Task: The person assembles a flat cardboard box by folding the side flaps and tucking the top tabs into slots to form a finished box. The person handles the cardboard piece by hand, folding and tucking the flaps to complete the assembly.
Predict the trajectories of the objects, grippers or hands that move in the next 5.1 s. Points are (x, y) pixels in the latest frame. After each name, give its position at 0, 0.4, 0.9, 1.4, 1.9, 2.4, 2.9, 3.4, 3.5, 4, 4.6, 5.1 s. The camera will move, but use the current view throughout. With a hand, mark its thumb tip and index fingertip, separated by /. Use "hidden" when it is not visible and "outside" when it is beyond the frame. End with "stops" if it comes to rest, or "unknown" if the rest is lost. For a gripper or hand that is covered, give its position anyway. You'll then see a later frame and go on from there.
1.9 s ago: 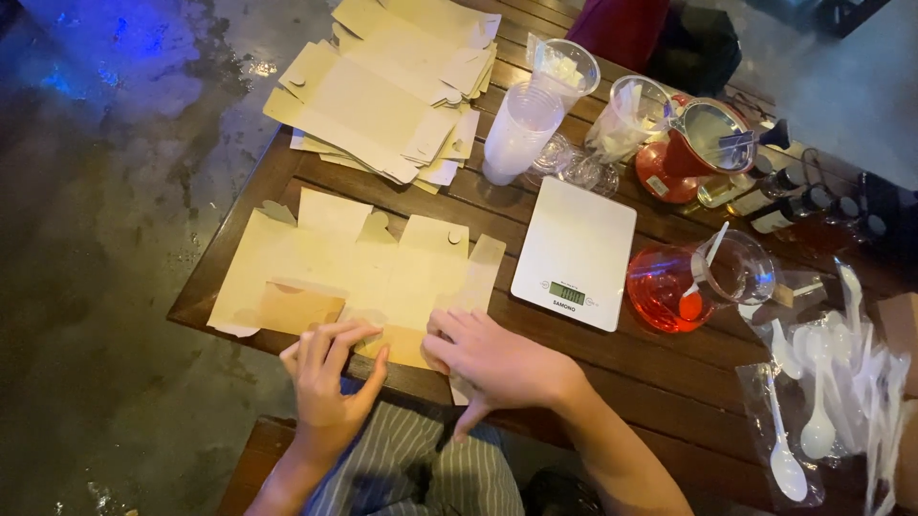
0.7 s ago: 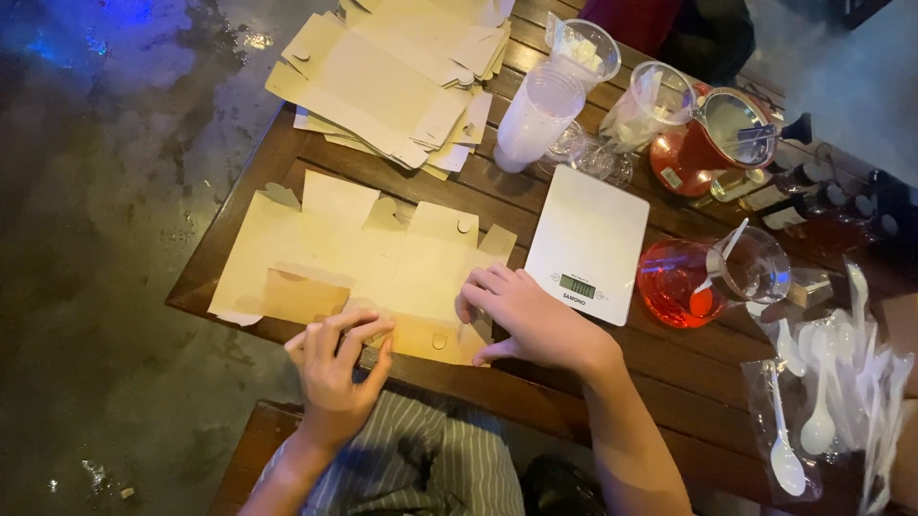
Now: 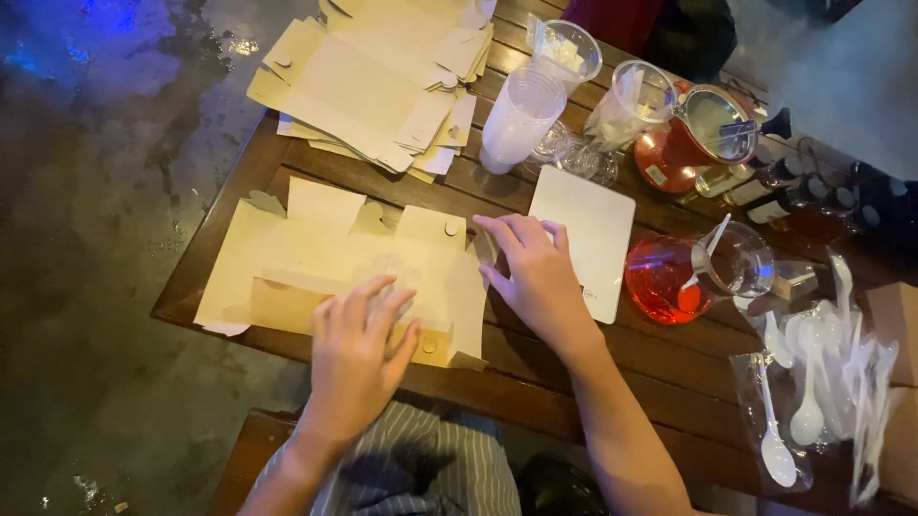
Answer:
brown cardboard box blank: (349, 277) (346, 274) (346, 273) (347, 273) (350, 285) (354, 285) (352, 284) (352, 285) (356, 289) (375, 304) (372, 287) (378, 298)
left hand: (418, 324)/(410, 294) (444, 305)/(425, 256) (444, 303)/(426, 253) (440, 304)/(429, 260) (428, 315)/(434, 307) (426, 315)/(431, 307) (430, 306)/(424, 263) (434, 309)/(427, 266) (441, 316)/(432, 268) (447, 323)/(442, 277) (318, 261)/(335, 234) (395, 293)/(397, 271)
right hand: (485, 268)/(478, 220) (470, 294)/(468, 276) (462, 301)/(465, 279) (462, 280)/(464, 260) (454, 269)/(455, 215) (431, 290)/(430, 286) (433, 298)/(429, 290) (449, 286)/(446, 283) (453, 277)/(448, 275) (445, 278)/(448, 231) (440, 300)/(414, 254) (453, 316)/(414, 278)

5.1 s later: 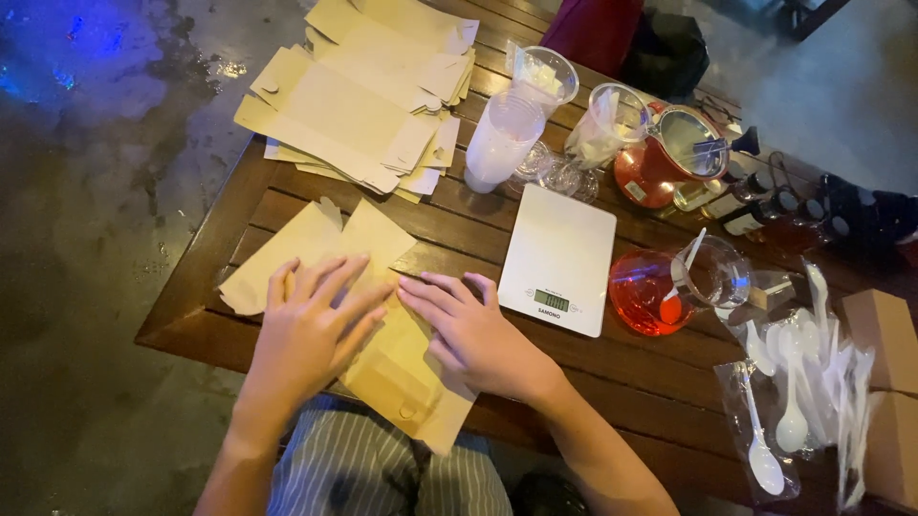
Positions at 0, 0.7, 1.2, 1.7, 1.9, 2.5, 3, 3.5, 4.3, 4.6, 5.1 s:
brown cardboard box blank: (366, 318) (370, 326) (372, 327) (383, 343) (381, 344) (375, 348) (374, 349) (376, 349) (380, 350) (377, 330) (357, 290)
left hand: (383, 313)/(385, 291) (388, 318)/(397, 289) (389, 310)/(397, 288) (398, 330)/(401, 308) (398, 325)/(395, 293) (390, 315)/(361, 245) (388, 309)/(380, 274) (390, 307)/(381, 275) (346, 297)/(344, 268) (320, 310)/(314, 294) (328, 311)/(258, 262)
right hand: (441, 334)/(402, 297) (438, 335)/(412, 315) (417, 329)/(410, 309) (414, 316)/(407, 269) (415, 312)/(409, 262) (390, 334)/(382, 280) (381, 356)/(374, 300) (385, 354)/(374, 300) (427, 312)/(436, 310) (435, 291)/(448, 295) (453, 286)/(448, 292)

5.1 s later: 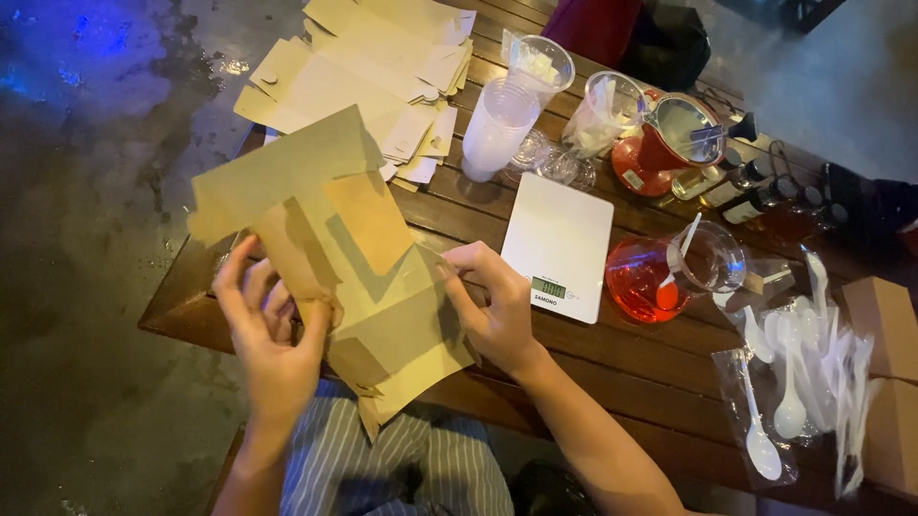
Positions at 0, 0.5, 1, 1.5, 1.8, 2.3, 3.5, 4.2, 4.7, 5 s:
brown cardboard box blank: (351, 272) (312, 237) (360, 282) (372, 287) (365, 317) (364, 323) (366, 344) (354, 342) (362, 350) (364, 349)
left hand: (323, 294)/(254, 244) (266, 256)/(193, 222) (355, 286)/(328, 260) (360, 296)/(352, 286) (322, 287)/(304, 267) (357, 273)/(353, 253) (386, 345)/(369, 327) (395, 357)/(371, 342) (389, 352)/(374, 330) (397, 352)/(391, 335)
right hand: (446, 269)/(441, 275) (415, 297)/(429, 268) (404, 307)/(416, 280) (410, 318)/(421, 280) (428, 282)/(453, 296) (420, 292)/(416, 251) (431, 367)/(426, 323) (416, 362)/(415, 339) (409, 338)/(419, 325) (410, 331)/(419, 319)

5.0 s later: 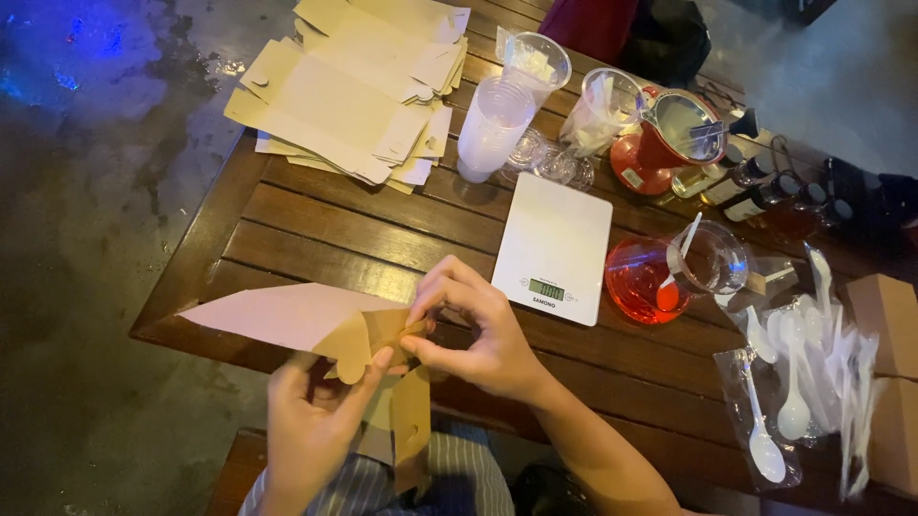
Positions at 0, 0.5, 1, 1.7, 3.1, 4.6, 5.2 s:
brown cardboard box blank: (356, 358) (353, 360) (359, 351) (370, 357) (474, 268) (486, 306) (478, 300)
left hand: (390, 360)/(384, 342) (382, 362)/(367, 351) (379, 350)/(356, 360) (390, 345)/(378, 322) (529, 255)/(505, 249) (529, 275)/(528, 284) (523, 276)/(518, 279)
right hand: (401, 339)/(411, 327) (398, 343)/(403, 326) (399, 332)/(405, 329) (401, 324)/(410, 324) (542, 252)/(597, 197) (578, 273)/(562, 287) (556, 273)/(545, 282)

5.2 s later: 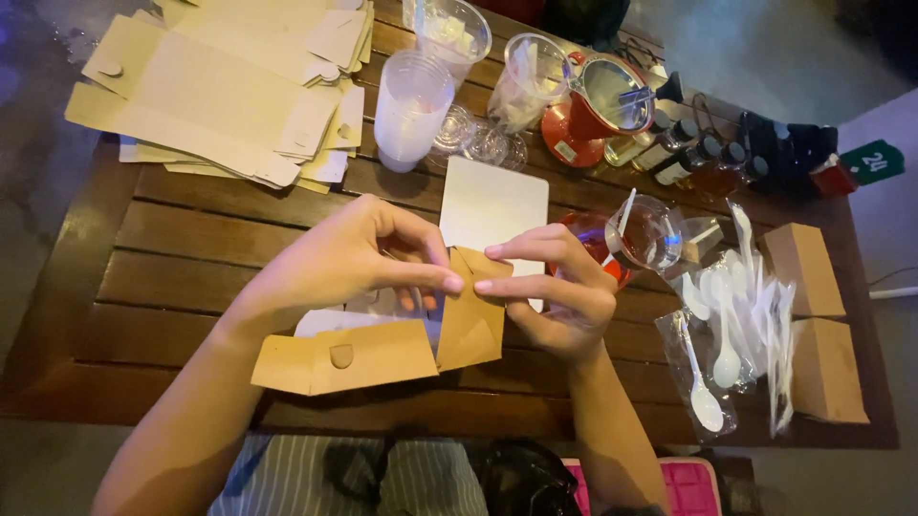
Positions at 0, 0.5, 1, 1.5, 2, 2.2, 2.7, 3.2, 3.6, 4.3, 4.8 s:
brown cardboard box blank: (413, 322) (415, 335) (416, 350) (423, 306) (388, 306) (380, 327) (403, 318) (406, 276) (407, 250) (410, 235) (407, 242)
left hand: (459, 290)/(455, 293) (463, 309)/(459, 301) (464, 319)/(459, 309) (375, 152)/(384, 170) (415, 224)/(416, 218) (419, 255)/(429, 244) (453, 229)/(454, 208) (495, 263)/(493, 309) (497, 282)/(480, 306) (475, 253)/(478, 237) (494, 269)/(492, 255)
right hand: (495, 281)/(485, 292) (488, 315)/(492, 303) (477, 339)/(467, 279) (518, 302)/(535, 287) (477, 359)/(488, 318) (494, 266)/(510, 219) (493, 243)/(481, 218) (532, 237)/(519, 228) (512, 287)/(502, 279) (508, 293)/(505, 266) (506, 263)/(510, 235)

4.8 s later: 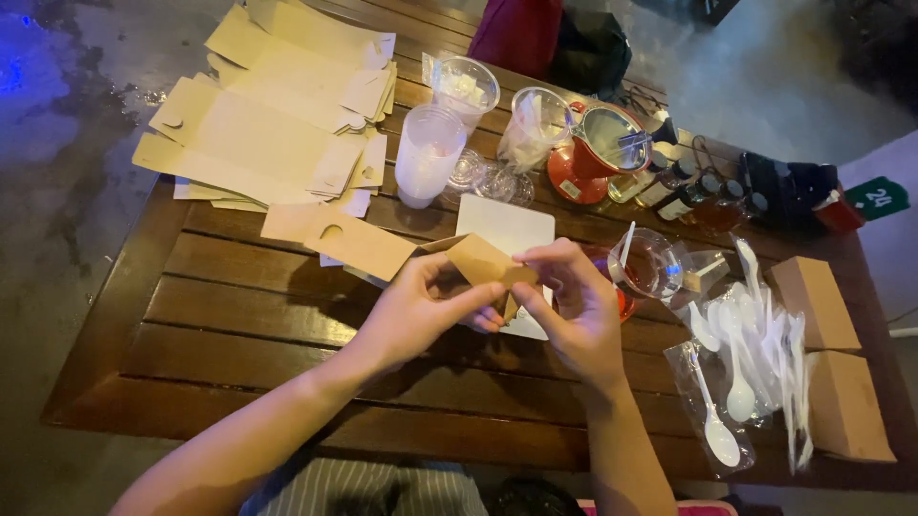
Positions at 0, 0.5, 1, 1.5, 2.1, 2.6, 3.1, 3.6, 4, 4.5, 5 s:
brown cardboard box blank: (423, 265) (432, 263) (424, 257) (420, 256) (417, 253) (421, 254) (424, 256) (435, 247) (445, 254) (465, 247) (451, 248)
left hand: (503, 291)/(501, 279) (500, 285)/(499, 277) (505, 285)/(502, 261) (491, 279)/(486, 247) (478, 254)/(448, 276) (472, 243)/(464, 261) (468, 249)/(468, 262) (474, 247)/(454, 286) (492, 299)/(456, 305) (508, 320)/(468, 316) (497, 287)/(492, 288)
right hand: (513, 285)/(516, 259) (509, 283)/(518, 256) (514, 272)/(523, 266) (507, 280)/(508, 269) (481, 307)/(490, 282) (481, 303)/(478, 286) (475, 310)/(466, 297) (493, 288)/(496, 243) (503, 299)/(486, 241) (521, 280)/(533, 249) (504, 274)/(503, 270)

